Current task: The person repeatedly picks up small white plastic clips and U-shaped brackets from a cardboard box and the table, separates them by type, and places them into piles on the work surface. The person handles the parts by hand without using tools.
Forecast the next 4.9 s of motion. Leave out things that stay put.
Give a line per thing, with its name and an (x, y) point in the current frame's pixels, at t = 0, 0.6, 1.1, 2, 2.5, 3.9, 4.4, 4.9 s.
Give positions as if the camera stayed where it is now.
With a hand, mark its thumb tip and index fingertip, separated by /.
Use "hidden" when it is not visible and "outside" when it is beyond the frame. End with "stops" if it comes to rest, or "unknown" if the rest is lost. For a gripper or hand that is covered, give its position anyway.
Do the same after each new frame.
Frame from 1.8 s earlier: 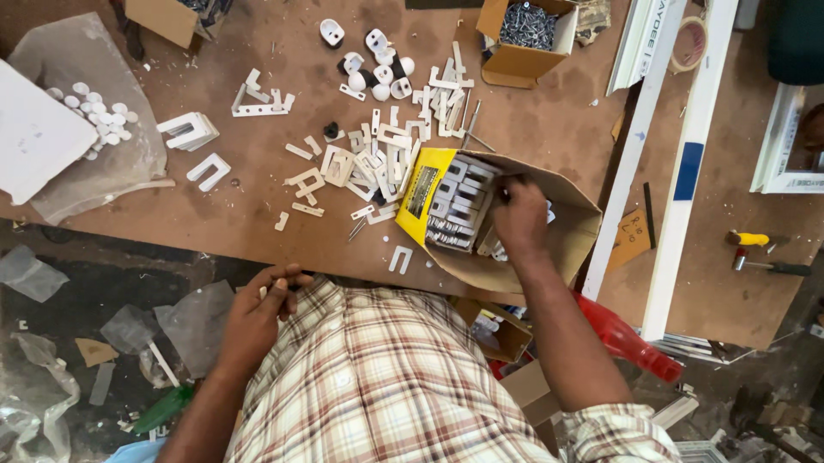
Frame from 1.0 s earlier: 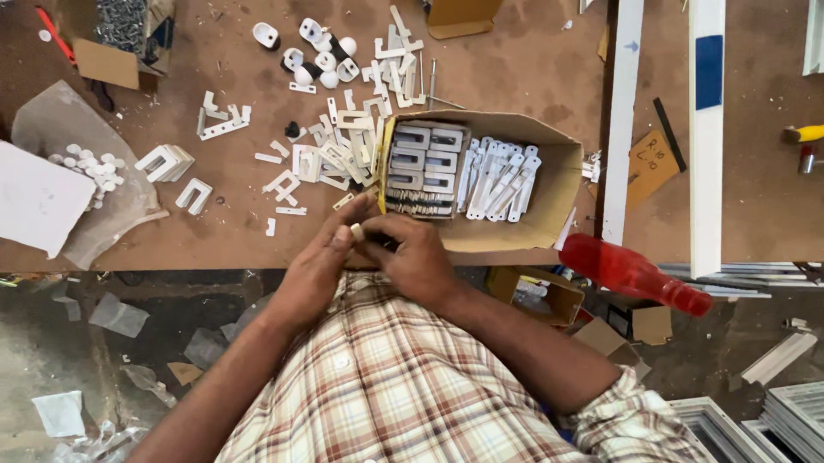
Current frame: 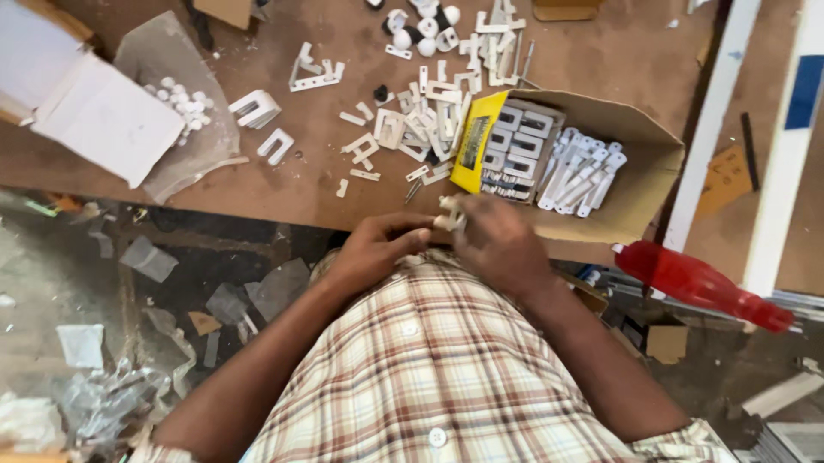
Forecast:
white U-shaped bracket: hidden hidden hidden hidden hidden (422, 164) (422, 185) (429, 180)
white U-shaped bracket: hidden hidden hidden hidden hidden hidden (398, 149) (392, 171)
left hand: (423, 235)/(433, 225) (346, 245)/(356, 236) (329, 244)/(342, 237) (330, 241)/(343, 233) (331, 243)/(344, 237) (423, 143)/(424, 146) (406, 159)/(409, 158) (397, 173)/(398, 160)
right hand: (462, 232)/(463, 201) (500, 176)/(503, 157) (497, 166)/(496, 156) (497, 163)/(494, 152) (499, 153)/(495, 146) (418, 178)/(432, 159) (429, 176)/(427, 170) (433, 179)/(431, 168)

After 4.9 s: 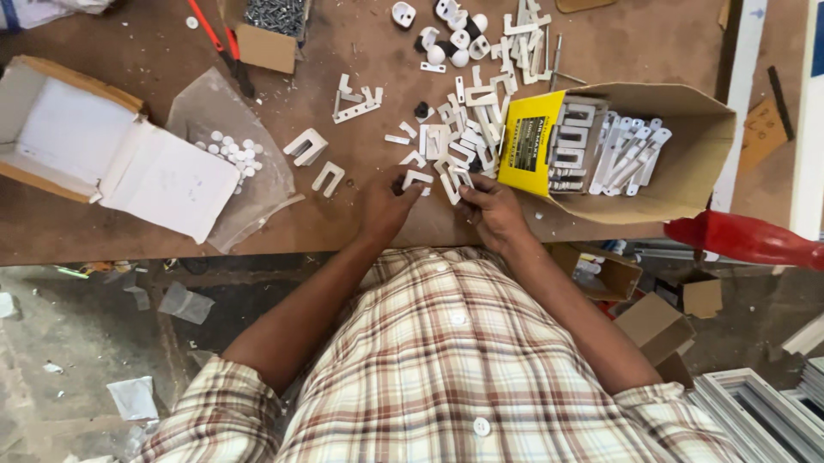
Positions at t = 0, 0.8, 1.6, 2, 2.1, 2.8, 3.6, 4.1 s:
white U-shaped bracket: (456, 184) (438, 195) (329, 177) (332, 176) (333, 174) (326, 179) stops
white U-shaped bracket: (417, 181) (432, 196) hidden hidden hidden hidden hidden hidden
left hand: (424, 182)/(421, 170) (440, 203)/(444, 191) (341, 185)/(318, 169) (346, 182)/(313, 164) (347, 185)/(323, 167) (414, 195)/(410, 175) (396, 205)/(394, 192) (462, 197)/(461, 182)
right hand: (459, 182)/(454, 172) (447, 197)/(442, 183) (453, 219)/(457, 211) (459, 180)/(461, 162) (459, 151)/(465, 120) (449, 178)/(456, 165) (493, 193)/(487, 168) (494, 200)/(492, 194)

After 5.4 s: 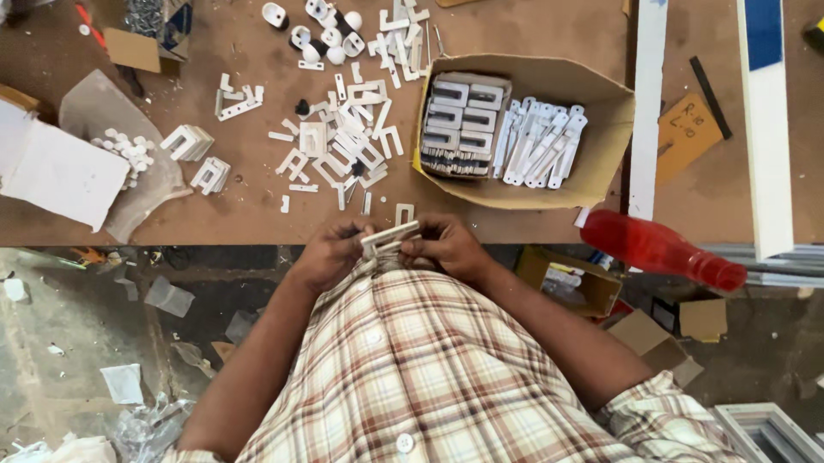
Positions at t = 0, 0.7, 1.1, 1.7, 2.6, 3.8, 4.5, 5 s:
long white slotted bracket: (390, 239) (449, 229) (477, 230) (552, 195) (489, 166) (481, 169) (485, 170) (487, 166)
small flat white plastic clip: hidden (410, 216) (310, 186) hidden hidden hidden hidden hidden
left hand: (365, 236)/(373, 233) (401, 214)/(406, 214) (330, 189)/(324, 189) (390, 207)/(383, 180) (454, 221)/(445, 184) (449, 232)/(442, 181) (444, 231)/(445, 177) (440, 224)/(444, 177)
right hand: (405, 247)/(401, 241) (462, 228)/(448, 223) (488, 234)/(487, 222) (561, 210)/(570, 188) (495, 184)/(506, 152) (493, 182)/(499, 160) (505, 184)/(509, 179) (502, 182)/(506, 167)

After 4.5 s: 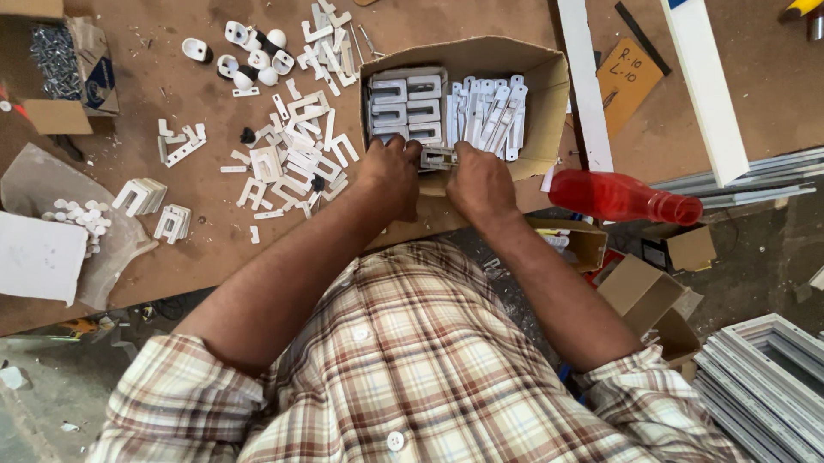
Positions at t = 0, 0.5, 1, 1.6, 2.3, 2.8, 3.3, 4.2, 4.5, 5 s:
long white slotted bracket: (438, 158) (438, 154) (445, 152) (446, 147) (437, 141) hidden hidden hidden hidden hidden
left hand: (411, 226)/(401, 174) (406, 221)/(400, 173) (406, 218)/(403, 179) (408, 217)/(408, 176) (406, 220)/(405, 180) (406, 221)/(408, 179) (404, 209)/(404, 181) (293, 288)/(284, 274) (300, 317)/(293, 304) (298, 320)/(296, 309)
right hand: (460, 167)/(462, 162) (456, 166)/(457, 151) (472, 156)/(460, 132) (469, 146)/(460, 126) (453, 122)/(452, 115) (436, 153)/(431, 145) (433, 142)/(426, 137) (441, 152)/(440, 147) (436, 155)/(424, 153) (417, 134)/(419, 126)

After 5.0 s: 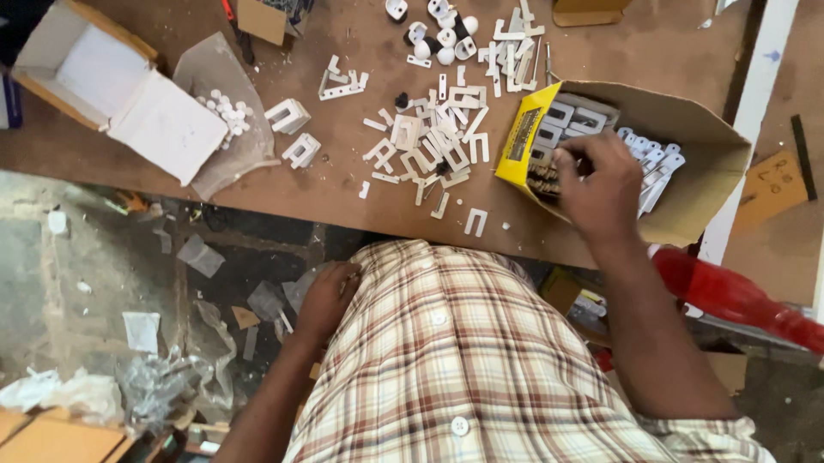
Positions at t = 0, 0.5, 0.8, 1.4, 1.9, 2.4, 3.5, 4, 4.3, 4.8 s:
stack of white U-shaped brackets: hidden hidden hidden (463, 173) (454, 170) (440, 181) (387, 206) (386, 194) (415, 192) (411, 213)
white U-shaped bracket: hidden hidden hidden hidden (424, 168) (438, 181) hidden hidden hidden hidden
white U-shaped bracket: hidden hidden hidden hidden hidden hidden hidden (459, 176) (428, 194) (414, 214)
left hand: (355, 281)/(356, 270) (354, 247)/(358, 235) (353, 225)/(358, 213) (417, 157)/(415, 145) (427, 160)/(428, 164) (438, 183)/(444, 160) (386, 200)/(388, 191) (388, 186)/(396, 178) (417, 181)/(433, 174) (415, 206)/(430, 202)
right hand: (557, 160)/(562, 153) (432, 162)/(426, 137) (485, 162)/(490, 152) (470, 167)/(478, 144) (460, 163)/(464, 148) (445, 181)/(442, 188) (457, 171)/(455, 153) (451, 164)/(456, 156) (438, 188)/(437, 179) (413, 226)/(400, 188)

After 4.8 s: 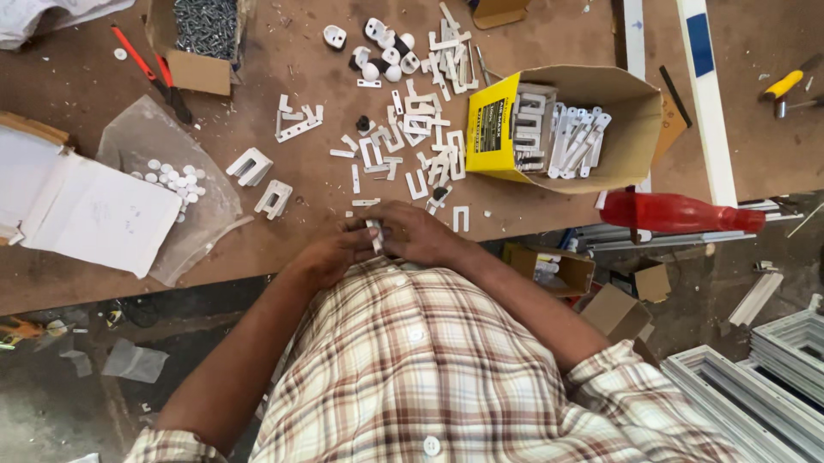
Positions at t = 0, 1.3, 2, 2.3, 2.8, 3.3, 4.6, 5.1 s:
stack of white U-shaped brackets: (376, 237) (377, 232) (371, 243) (364, 229) (363, 228) (346, 238) (369, 233) (347, 244)
left hand: (377, 229)/(387, 221) (369, 229)/(382, 220) (368, 240)/(381, 228) (362, 218)/(374, 213) (357, 221)/(368, 213) (345, 230)/(353, 226) (361, 228)/(376, 219) (344, 239)/(353, 233)
right hand: (382, 248)/(359, 216) (385, 221)/(381, 205) (369, 225)/(367, 213) (373, 248)/(357, 210) (362, 255)/(357, 209) (437, 147)/(443, 118) (367, 214)/(367, 212) (363, 252)/(349, 212)

